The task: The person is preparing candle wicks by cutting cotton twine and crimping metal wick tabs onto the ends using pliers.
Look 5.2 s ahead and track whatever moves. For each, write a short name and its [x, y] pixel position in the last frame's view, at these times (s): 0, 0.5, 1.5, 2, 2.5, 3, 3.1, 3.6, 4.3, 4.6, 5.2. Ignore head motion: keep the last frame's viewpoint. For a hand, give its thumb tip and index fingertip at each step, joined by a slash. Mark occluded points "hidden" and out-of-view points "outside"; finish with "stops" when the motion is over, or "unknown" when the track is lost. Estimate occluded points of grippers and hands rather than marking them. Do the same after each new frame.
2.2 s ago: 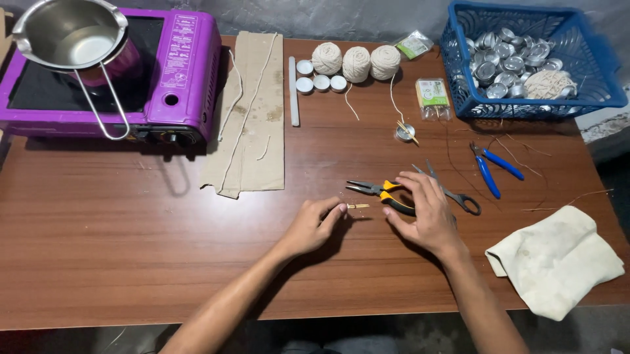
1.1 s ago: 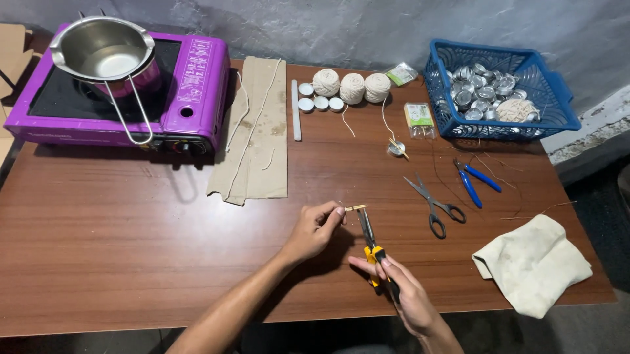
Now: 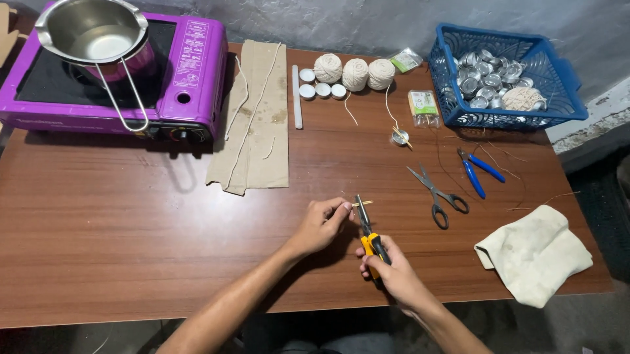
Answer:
yellow and black needle-nose pliers: [369, 236] [368, 238] [369, 231] [367, 228] [408, 198] [393, 196] [393, 196] [399, 194] stops
wick clamped in wooden toothpicks: [361, 204] [362, 206] [360, 203] [358, 201] [358, 197] [358, 200] [358, 201] [350, 199] [353, 200] [353, 201] [355, 190]
left hand: [350, 204]/[353, 221] [352, 205]/[354, 223] [350, 202]/[350, 221] [348, 202]/[349, 217] [344, 199]/[345, 212] [346, 201]/[347, 212] [347, 201]/[349, 212] [345, 201]/[346, 212] [350, 198]/[347, 215] [349, 200]/[346, 218] [342, 190]/[341, 209]
right hand: [366, 258]/[364, 244] [368, 271]/[364, 259] [368, 263]/[354, 248] [366, 260]/[359, 248] [399, 213]/[413, 186] [389, 213]/[393, 191] [386, 205]/[391, 186] [354, 203]/[353, 203] [354, 205]/[354, 207] [356, 201]/[357, 208] [497, 83]/[494, 86]

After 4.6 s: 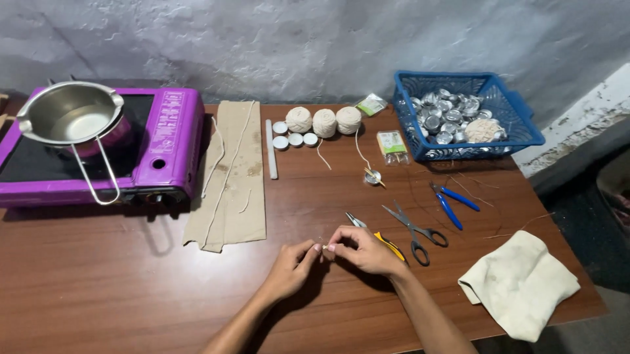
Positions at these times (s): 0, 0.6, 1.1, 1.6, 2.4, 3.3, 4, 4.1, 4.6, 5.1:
wick clamped in wooden toothpicks: [325, 247] [327, 234] [325, 233] [326, 232] [321, 238] [319, 241] [354, 181] stops
empty aluminium tealight cup: hidden hidden hidden [451, 109] [353, 184] stops
left hand: [320, 246]/[319, 264] [313, 236]/[315, 255] stops
right hand: [328, 246]/[330, 253] [450, 120]/[450, 122] [443, 123]/[456, 120] [454, 123]/[454, 105] [355, 193]/[351, 183] [330, 242]/[326, 239] [367, 187]/[367, 185] [366, 189]/[366, 187] [367, 189]/[366, 186] [359, 191]/[359, 187]

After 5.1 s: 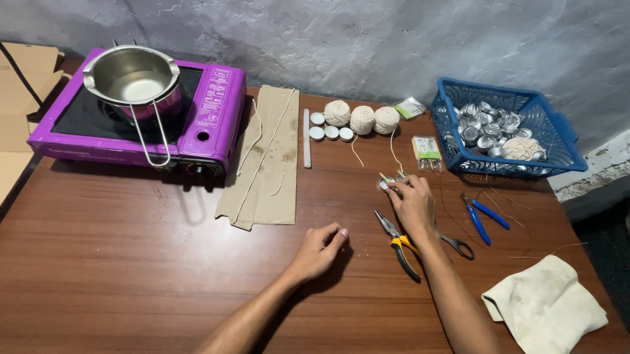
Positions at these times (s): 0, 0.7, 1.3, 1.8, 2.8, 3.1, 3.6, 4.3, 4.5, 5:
black-handled scissors: [443, 236] [443, 236] [443, 236] [443, 236] [441, 237] [445, 239] [452, 247] [370, 260] [360, 263] [357, 262]
short length of waxed twine: [281, 186] [281, 186] [288, 188] [295, 189] [323, 213] [322, 214] [324, 212] [342, 227] [344, 231] [346, 234]
left hand: [344, 232]/[344, 244] [343, 228]/[344, 241] [283, 183]/[272, 182] [286, 190]/[285, 191] [318, 215]/[328, 211] [319, 215]/[325, 210] [325, 217]/[324, 213] [339, 228]/[341, 231] [341, 230]/[341, 235] [344, 234]/[344, 237]
right hand: [389, 192]/[389, 188] [387, 187]/[388, 184] [394, 258]/[404, 242] [404, 261]/[415, 254] [447, 250]/[455, 244] [449, 265]/[464, 249] [455, 272]/[471, 271] [367, 282]/[377, 286] [358, 284]/[372, 290] [354, 283]/[364, 290]

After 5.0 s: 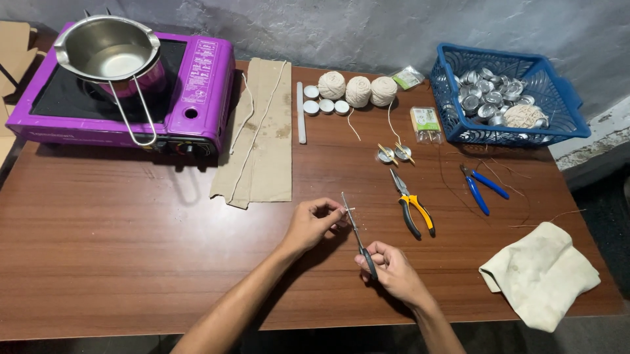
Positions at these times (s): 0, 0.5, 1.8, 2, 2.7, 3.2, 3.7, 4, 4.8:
black-handled scissors: [358, 238] [358, 240] [365, 231] [387, 221] [446, 211] [424, 224] [445, 223] [451, 214] [451, 193]
short length of waxed twine: [346, 210] [346, 211] [345, 209] [339, 205] [337, 202] [337, 199] [316, 182] [305, 175] hidden
left hand: [345, 211]/[345, 214] [344, 212]/[345, 216] [344, 209]/[349, 211] [335, 205]/[341, 203] [328, 201]/[329, 188] [325, 204]/[327, 204] [315, 186]/[315, 181] [305, 182]/[303, 170] [265, 167]/[266, 160]
right hand: [356, 258]/[367, 265] [354, 259]/[368, 267] [360, 246]/[367, 259] [388, 240]/[389, 247] [440, 235]/[444, 231] [419, 255]/[419, 252] [440, 247]/[439, 248] [449, 239]/[450, 235] [454, 212]/[466, 208]

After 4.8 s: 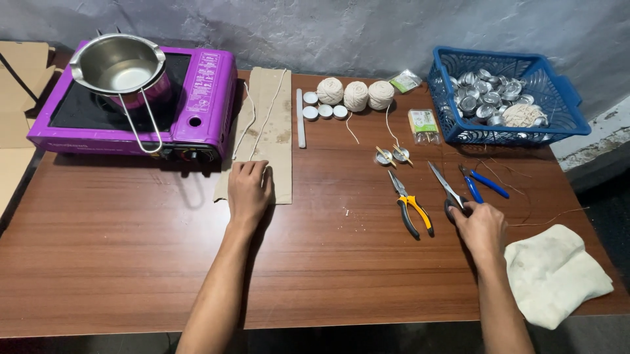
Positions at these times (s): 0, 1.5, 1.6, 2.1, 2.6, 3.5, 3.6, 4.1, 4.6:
left hand: [267, 170]/[267, 163] [342, 209]/[345, 208] [342, 210]/[343, 210] [343, 214]/[341, 215] [347, 217]/[346, 216] [340, 210]/[345, 211] [343, 211]/[345, 209] [343, 209]/[345, 209] [336, 205]/[342, 209]
right hand: [454, 210]/[465, 206] [347, 211]/[349, 209] [347, 212]/[350, 211] [347, 214]/[348, 214] [352, 220]/[350, 222] [350, 212]/[349, 210] stops

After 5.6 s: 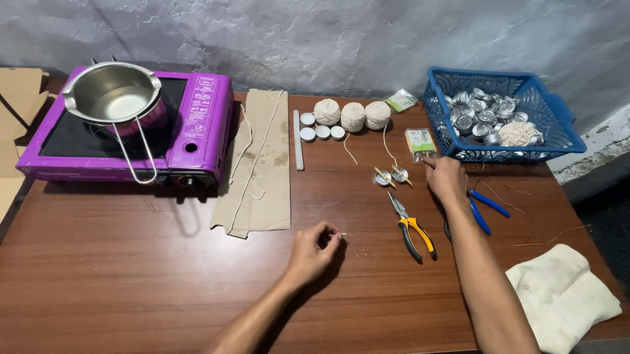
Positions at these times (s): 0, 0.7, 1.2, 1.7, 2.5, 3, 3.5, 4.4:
tiny white wick piece: [343, 234] [343, 235] [344, 235] [343, 234] [331, 226] stops
pair of wooden toothpicks: hidden hidden hidden [424, 152] [379, 218] [353, 224] [350, 215] [354, 227]
left hand: [340, 236]/[339, 235] [340, 236]/[340, 235] [340, 235]/[340, 239] [339, 235]/[339, 233] [326, 229]/[327, 226] stops
right hand: [428, 169]/[423, 163] [424, 154]/[426, 152] [424, 151]/[429, 149] [429, 162]/[430, 162] [392, 233]/[395, 233] [363, 240]/[364, 232] [353, 225]/[357, 218] [355, 231]/[352, 221]

